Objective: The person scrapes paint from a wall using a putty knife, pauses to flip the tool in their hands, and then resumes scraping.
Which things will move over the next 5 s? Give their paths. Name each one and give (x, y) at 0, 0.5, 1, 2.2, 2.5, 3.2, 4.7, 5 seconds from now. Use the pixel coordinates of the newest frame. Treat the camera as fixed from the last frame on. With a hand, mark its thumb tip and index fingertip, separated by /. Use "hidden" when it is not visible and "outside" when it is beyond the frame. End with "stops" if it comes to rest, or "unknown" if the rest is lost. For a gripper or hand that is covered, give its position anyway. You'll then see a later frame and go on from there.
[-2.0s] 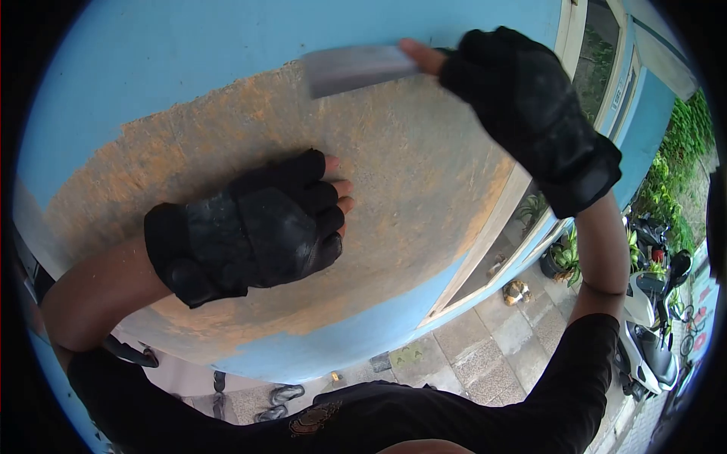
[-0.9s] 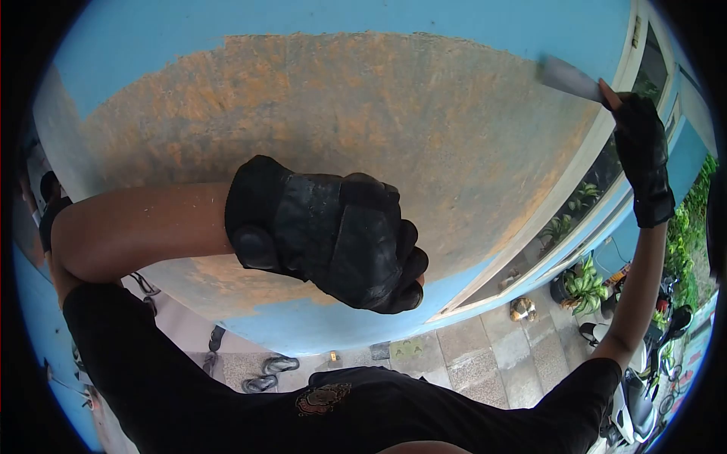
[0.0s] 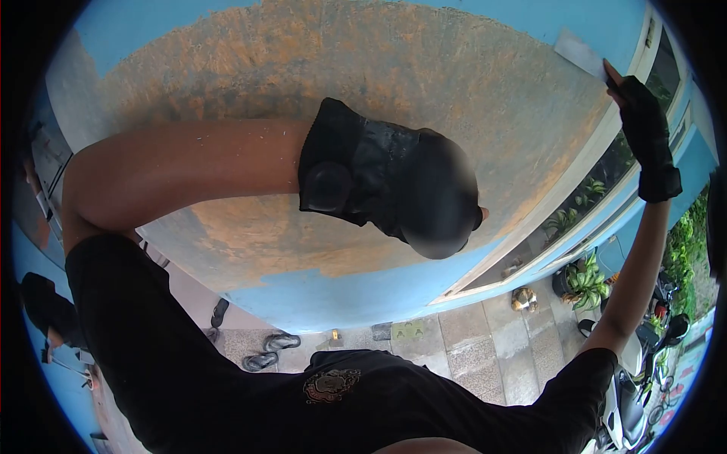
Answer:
metal putty knife with black handle: (598, 69) (579, 81) (542, 237) (504, 328) (474, 336) (470, 352) hidden (351, 390)
left hand: (438, 210)/(469, 197) (475, 236)/(496, 245) (475, 284)/(470, 292) (463, 332)/(471, 314) (443, 348)/(457, 325) (456, 391)/(448, 354) outside (412, 427)/(403, 411)
right hand: (617, 90)/(603, 68) (594, 116)/(589, 81) (512, 238)/(513, 215) (486, 336)/(484, 311) (451, 350)/(447, 324) (459, 348)/(447, 341) (374, 393)/(377, 392) (359, 389)/(360, 386)

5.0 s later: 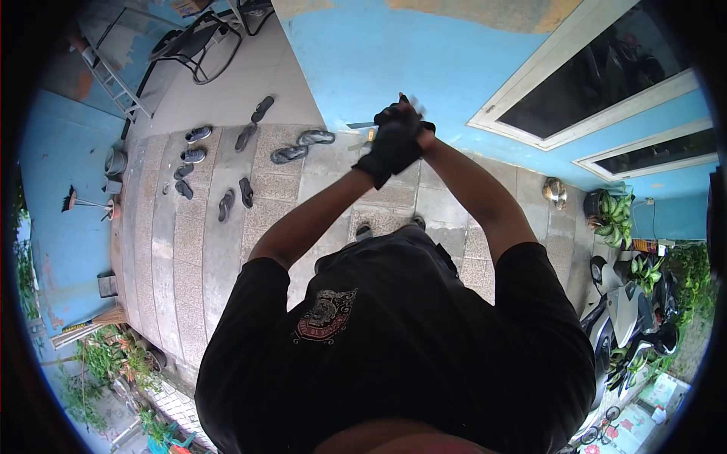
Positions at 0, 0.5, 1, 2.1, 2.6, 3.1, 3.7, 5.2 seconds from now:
metal putty knife with black handle: (375, 124) (458, 110) (453, 76) (402, 22) (429, 24) (433, 26) (392, 19) (369, 4)
left hand: (427, 140)/(423, 121) (431, 163)/(435, 148) (449, 105)/(449, 108) (407, 37)/(405, 36) (434, 38)/(430, 38) (442, 42)/(437, 42) (399, 35)/(388, 36) (379, 18)/(377, 21)
right hand: (383, 123)/(385, 122) (458, 104)/(449, 94) (434, 77)/(421, 77) (444, 11)/(403, 21) (458, 16)/(427, 29) (465, 5)/(432, 16) outside (392, 17)/(369, 24)

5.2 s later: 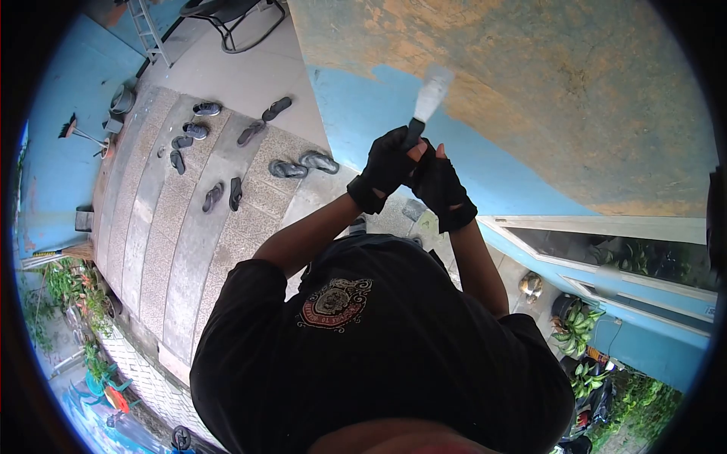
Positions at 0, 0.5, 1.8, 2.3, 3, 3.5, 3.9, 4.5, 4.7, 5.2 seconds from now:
metal putty knife with black handle: (420, 117) (449, 132) (462, 133) (457, 130) (449, 122) (460, 126) (457, 124) (462, 125) (453, 122) (453, 121)
left hand: (424, 148)/(420, 149) (447, 151)/(456, 159) (449, 120)/(463, 136) (446, 124)/(462, 136) (440, 117)/(456, 126) (446, 118)/(463, 128) (446, 118)/(463, 128) (448, 118)/(463, 130) (440, 115)/(455, 125) (440, 113)/(454, 126)
right hand: (441, 144)/(409, 136) (442, 182)/(438, 170) (470, 163)/(471, 164) (466, 165)/(469, 164) (461, 162)/(462, 162) (468, 163)/(471, 159) (462, 168)/(463, 164) (465, 167)/(468, 168) (462, 168)/(463, 166) (463, 165)/(464, 159)

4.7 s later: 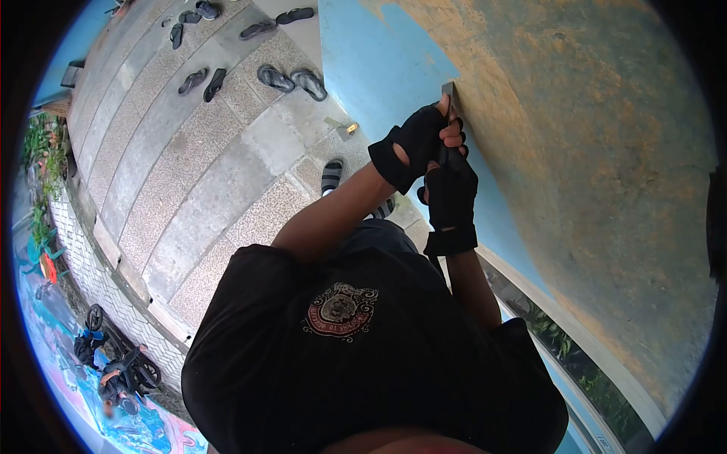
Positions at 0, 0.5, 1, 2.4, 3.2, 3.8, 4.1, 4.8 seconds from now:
metal putty knife with black handle: (451, 111) (452, 110) (457, 120) (443, 109) (431, 93) (426, 82) (441, 122) (449, 111)
left hand: (440, 95)/(451, 117) (441, 93)/(448, 117) (444, 99)/(454, 121) (435, 94)/(443, 116) (425, 78)/(431, 99) (413, 65)/(425, 85) (427, 97)/(444, 123) (437, 92)/(444, 120)
right hand: (432, 169)/(435, 166) (435, 167)/(440, 160) (439, 167)/(440, 170) (423, 159)/(426, 160) (412, 144)/(418, 139) (412, 137)/(417, 139) (425, 164)/(427, 166) (430, 164)/(431, 167)

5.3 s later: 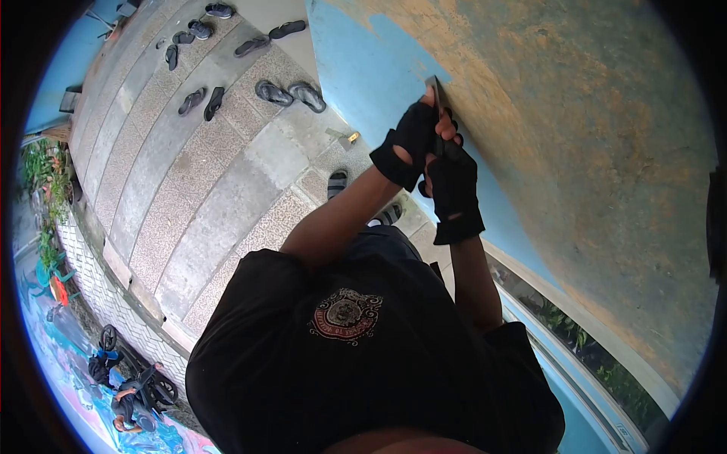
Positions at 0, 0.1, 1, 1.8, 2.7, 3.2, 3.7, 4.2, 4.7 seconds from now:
metal putty knife with black handle: (438, 104) (439, 108) (447, 117) (446, 115) (451, 120) (435, 103) (430, 100) (430, 99) (439, 153)
left hand: (423, 88)/(437, 112) (424, 90)/(438, 115) (435, 94)/(444, 124) (430, 95)/(441, 121) (437, 96)/(449, 126) (420, 85)/(430, 113) (417, 81)/(427, 107) (422, 84)/(434, 108) (381, 104)/(400, 113)
right hand: (433, 148)/(436, 155) (433, 155)/(438, 159) (432, 167)/(436, 165) (431, 165)/(434, 167) (431, 169)/(440, 162) (422, 154)/(428, 154) (418, 152)/(424, 150) (417, 150)/(420, 145) (432, 190)/(438, 161)

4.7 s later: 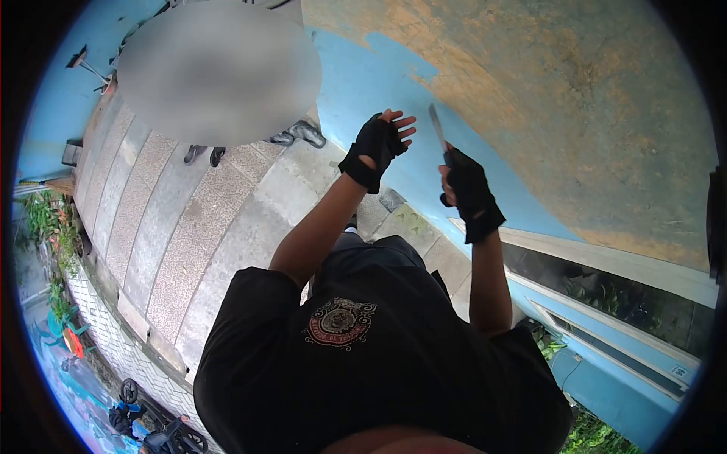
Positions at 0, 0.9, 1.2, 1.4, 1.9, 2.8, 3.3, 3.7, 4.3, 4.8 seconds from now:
metal putty knife with black handle: (442, 137) (440, 107) (403, 128) (449, 119) (427, 125) (441, 102) (443, 103) (448, 101) (450, 105) (446, 107)
left hand: (386, 107)/(402, 114) (345, 169)/(351, 182) (314, 142)/(319, 136) (293, 130)/(301, 124) (392, 128)/(402, 137) (429, 87)/(445, 109) (429, 85)/(445, 109) (431, 84)/(447, 107) (436, 86)/(448, 109) (433, 89)/(446, 113)
right hand: (443, 169)/(443, 145) (441, 126)/(442, 107) (401, 154)/(404, 137) (446, 143)/(451, 125) (417, 153)/(421, 134) (442, 146)/(443, 135) (442, 144)/(443, 141) (443, 144)/(442, 136) (443, 149)/(443, 139) (440, 148)/(441, 148)

